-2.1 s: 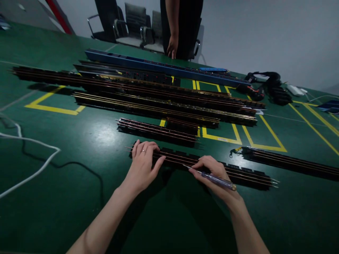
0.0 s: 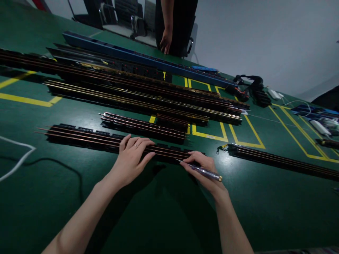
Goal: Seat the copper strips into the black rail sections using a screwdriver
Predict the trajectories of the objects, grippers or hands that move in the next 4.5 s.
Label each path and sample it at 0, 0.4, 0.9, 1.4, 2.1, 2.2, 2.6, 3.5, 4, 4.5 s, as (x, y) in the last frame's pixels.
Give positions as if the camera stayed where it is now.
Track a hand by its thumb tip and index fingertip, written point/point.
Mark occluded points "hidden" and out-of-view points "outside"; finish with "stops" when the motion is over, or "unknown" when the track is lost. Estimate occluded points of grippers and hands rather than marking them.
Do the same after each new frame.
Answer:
clear-handled screwdriver: (202, 171) (201, 172) (205, 170) (183, 172) (174, 164) (175, 155) (176, 96) (168, 120) (167, 126) (165, 123)
black socket rail with copper strips: (126, 145) (118, 141) (101, 140) (131, 147) (157, 149) (162, 136) (161, 96) (155, 101) (153, 105) (158, 106)
left hand: (153, 153)/(154, 143) (148, 153)/(148, 139) (141, 146)/(138, 140) (154, 163)/(160, 152) (73, 129)/(75, 124) (76, 130)/(78, 127) (90, 127)/(94, 125) (109, 135)/(112, 118) (119, 143)/(121, 126) (120, 143)/(122, 128)
right hand: (184, 164)/(185, 164) (182, 164)/(183, 165) (188, 161)/(188, 162) (173, 165)/(172, 150) (169, 157)/(165, 147) (172, 148)/(168, 138) (170, 96)/(172, 87) (155, 113)/(161, 110) (154, 122)/(160, 116) (152, 121)/(158, 117)

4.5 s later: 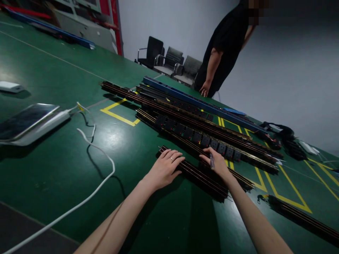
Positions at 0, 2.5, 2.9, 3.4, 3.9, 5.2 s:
clear-handled screwdriver: (211, 159) hidden (187, 197) (205, 211) (221, 225) (227, 222)
long black rail with brass-colored strips: (191, 147) (239, 233) (231, 231) (232, 234) (239, 240) (220, 230)
left hand: (180, 170)/(185, 158) (165, 202)/(164, 183) (165, 202)/(164, 181) (166, 203)/(164, 183) (175, 210)/(177, 181) (175, 215)/(177, 197)

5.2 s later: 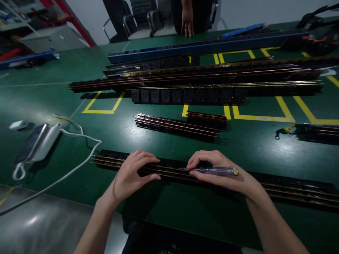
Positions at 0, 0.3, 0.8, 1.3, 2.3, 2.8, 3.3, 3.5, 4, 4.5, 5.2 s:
clear-handled screwdriver: (212, 171) (213, 172) (216, 171) (220, 171) (231, 169) (250, 170) (285, 141) (230, 168) (199, 179) (222, 172) (204, 176)
long black rail with brass-colored strips: (215, 178) (213, 178) (189, 173) (166, 170) (137, 165) (127, 164) (136, 165) (168, 172) (213, 178) (230, 182) (243, 182)
left hand: (162, 176)/(162, 160) (182, 179)/(182, 163) (172, 178)/(172, 159) (163, 178)/(163, 158) (181, 178)/(183, 164) (141, 169)/(138, 155) (147, 171)/(144, 159) (175, 177)/(171, 161) (155, 171)/(152, 153) (175, 180)/(177, 162) (159, 178)/(155, 161)
right hand: (194, 172)/(192, 171) (194, 173)/(191, 171) (196, 173)/(194, 172) (199, 174)/(198, 174) (208, 175)/(206, 173) (230, 178)/(223, 174) (238, 140)/(239, 147) (204, 164)/(202, 156) (187, 185)/(188, 168) (194, 158)/(190, 155) (180, 169)/(175, 174)

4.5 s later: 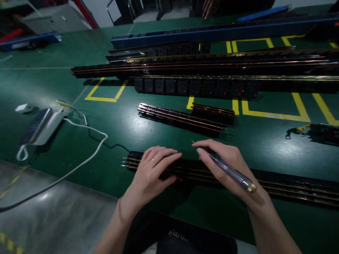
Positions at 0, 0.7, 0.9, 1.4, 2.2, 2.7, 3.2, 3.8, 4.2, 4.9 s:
clear-handled screwdriver: (227, 168) (207, 171) (196, 176) (208, 167) (207, 168) (208, 166) (211, 163) (215, 161) (222, 164) (243, 167)
long black rail with brass-colored strips: (233, 179) (247, 180) (251, 180) (247, 174) (208, 165) (193, 159) (179, 153) (162, 147) (155, 145) (150, 149)
left hand: (175, 172)/(179, 154) (160, 169)/(156, 152) (171, 169)/(166, 151) (154, 160)/(147, 141) (161, 160)/(160, 145) unknown
right hand: (197, 152)/(193, 148) (182, 162)/(176, 167) (175, 174)/(178, 169) (192, 171)/(192, 168) (194, 174)/(192, 167) (195, 170)/(195, 163) (196, 167)/(196, 161) (201, 161)/(201, 158) (208, 163)/(209, 161) (223, 167)/(224, 166)

